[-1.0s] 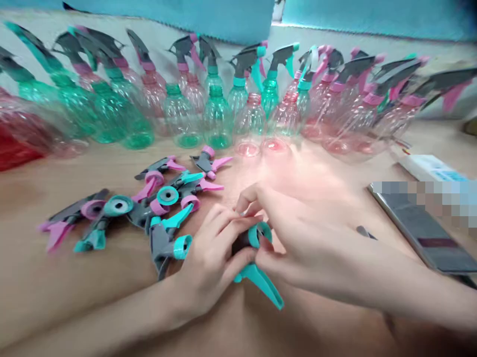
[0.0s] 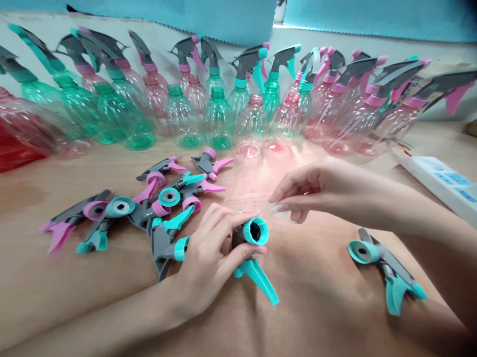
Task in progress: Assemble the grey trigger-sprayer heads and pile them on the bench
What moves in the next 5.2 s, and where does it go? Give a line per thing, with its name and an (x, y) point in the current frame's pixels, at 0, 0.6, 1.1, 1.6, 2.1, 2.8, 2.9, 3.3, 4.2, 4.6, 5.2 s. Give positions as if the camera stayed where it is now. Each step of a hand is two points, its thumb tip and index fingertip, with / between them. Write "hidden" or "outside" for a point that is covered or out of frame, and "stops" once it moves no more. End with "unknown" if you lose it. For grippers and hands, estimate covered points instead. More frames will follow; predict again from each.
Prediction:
grey and teal trigger-sprayer head: (248, 246) (249, 248) (249, 249) (249, 249) (249, 251) (245, 248) (245, 248) (249, 255) (220, 210) (203, 205) (219, 214)
small white washer: (281, 213) (259, 228) (260, 232) (261, 235) (259, 238) (254, 234) (255, 234) (261, 241) (221, 201) hidden hidden
left hand: (258, 243)/(261, 220) (260, 245)/(262, 220) (260, 246)/(263, 222) (259, 246)/(264, 221) (264, 249)/(264, 223) (261, 247)/(260, 231) (262, 247)/(260, 230) (266, 256)/(265, 237) (230, 220)/(223, 188) (203, 194)/(198, 174) (309, 271)/(310, 255)
right hand: (277, 213)/(273, 211) (265, 228)/(269, 221) (273, 238)/(266, 228) (273, 235)/(266, 229) (272, 235)/(251, 206) (266, 247)/(241, 210) (269, 245)/(242, 204) (275, 250)/(249, 216) (290, 233)/(276, 209) (291, 228)/(277, 194) (368, 207)/(342, 163)

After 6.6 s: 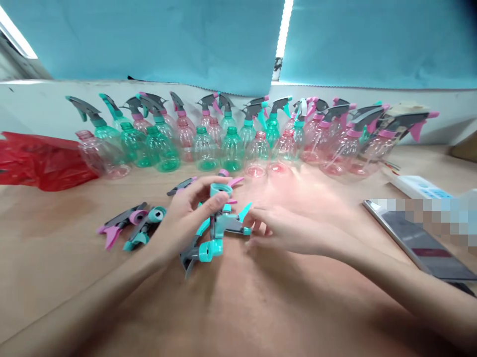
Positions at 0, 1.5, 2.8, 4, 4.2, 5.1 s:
grey and teal trigger-sprayer head: (218, 198) (247, 201) (247, 197) (244, 196) (249, 203) (239, 197)
small white washer: hidden hidden hidden (258, 209) (261, 214) (274, 231)
left hand: (229, 195)/(231, 184) (259, 209)/(266, 194) (253, 204)/(261, 196) (250, 202)/(261, 187) (255, 207)/(265, 193) (251, 202)/(255, 187)
right hand: (256, 244)/(245, 233) (271, 214)/(261, 194) (274, 207)/(265, 200) (268, 205)/(269, 202) (268, 218)/(270, 221) (279, 221)/(286, 231)

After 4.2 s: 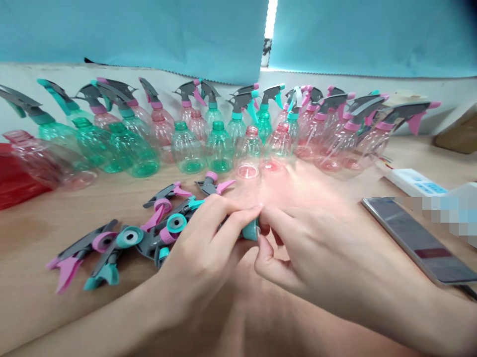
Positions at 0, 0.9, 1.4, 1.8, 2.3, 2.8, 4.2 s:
grey and teal trigger-sprayer head: (246, 230) (232, 221) (228, 209) (233, 216) (247, 234) stops
small white washer: (259, 227) (273, 240) (274, 236) (275, 222) (261, 228) (261, 231) hidden
left hand: (253, 231)/(266, 213) (247, 223)/(252, 203) (241, 212)/(244, 190) (248, 220)/(254, 199) (267, 247)/(266, 217) (265, 245)/(266, 219) (265, 250)/(268, 225)
right hand: (270, 243)/(273, 246) (280, 236)/(288, 246) (277, 253)/(273, 235) (278, 229)/(277, 228) (269, 228)/(270, 224) (284, 223)/(282, 226) unknown

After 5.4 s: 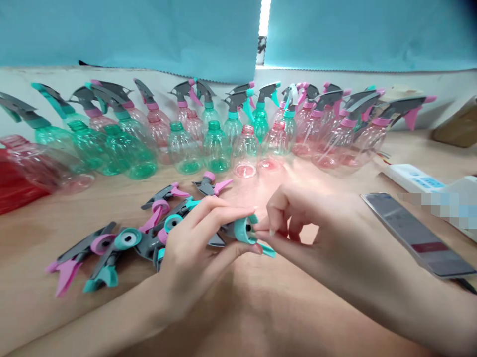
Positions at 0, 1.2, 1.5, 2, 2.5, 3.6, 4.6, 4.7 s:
grey and teal trigger-sprayer head: (236, 233) (228, 209) (227, 187) (234, 200) stops
grey and teal trigger-sprayer head: (171, 284) (171, 284) (171, 284) (171, 284) (173, 294) (227, 295) (226, 290) (227, 291)
left hand: (252, 237)/(257, 218) (243, 200)/(241, 185) (240, 174)/(237, 166) (241, 188)/(242, 178) (192, 307)/(193, 268) (245, 306)/(243, 280) (241, 288)/(243, 280) (243, 290)/(245, 282)
right hand: (274, 228)/(281, 236) (272, 196)/(272, 188) (267, 193)/(268, 185) (264, 203)/(264, 194) (250, 249)/(244, 240) (257, 304)/(250, 285) (254, 290)/(248, 285) (257, 289)/(249, 286)

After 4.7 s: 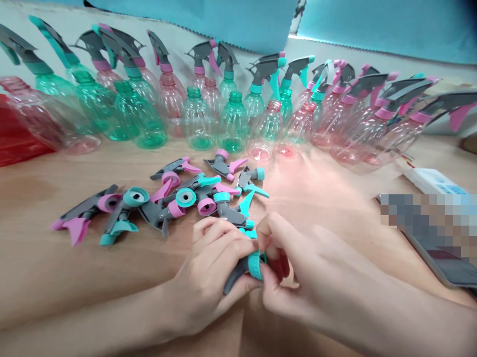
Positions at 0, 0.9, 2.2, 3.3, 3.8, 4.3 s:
grey and teal trigger-sprayer head: (244, 267) (246, 254) (245, 260) (242, 256) (249, 262) (246, 262)
left hand: (258, 268)/(259, 261) (260, 265)/(264, 245) (260, 280)/(265, 246) (262, 281)/(262, 245) (267, 285)/(268, 248) (264, 285)/(265, 246)

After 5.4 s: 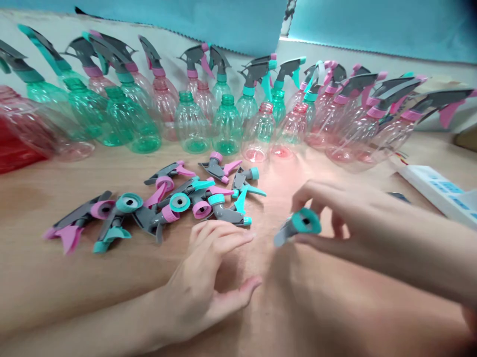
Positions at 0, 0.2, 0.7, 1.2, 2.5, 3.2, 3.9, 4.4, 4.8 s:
grey and teal trigger-sprayer head: (330, 190) (339, 183) (338, 192) (338, 176) (334, 190) stops
grey and pink trigger-sprayer head: (203, 203) (203, 203) (203, 203) (203, 203) (205, 210) (242, 273) (269, 330) (259, 285) (252, 274)
small white washer: hidden (344, 180) hidden hidden (331, 199) stops
left hand: (252, 273)/(254, 240) (246, 267)/(257, 249) (244, 260)/(254, 252) (231, 257)/(241, 254) (203, 217)/(211, 209) (258, 291)/(260, 253) outside/(290, 313) (272, 302)/(276, 280) (262, 285)/(264, 256)

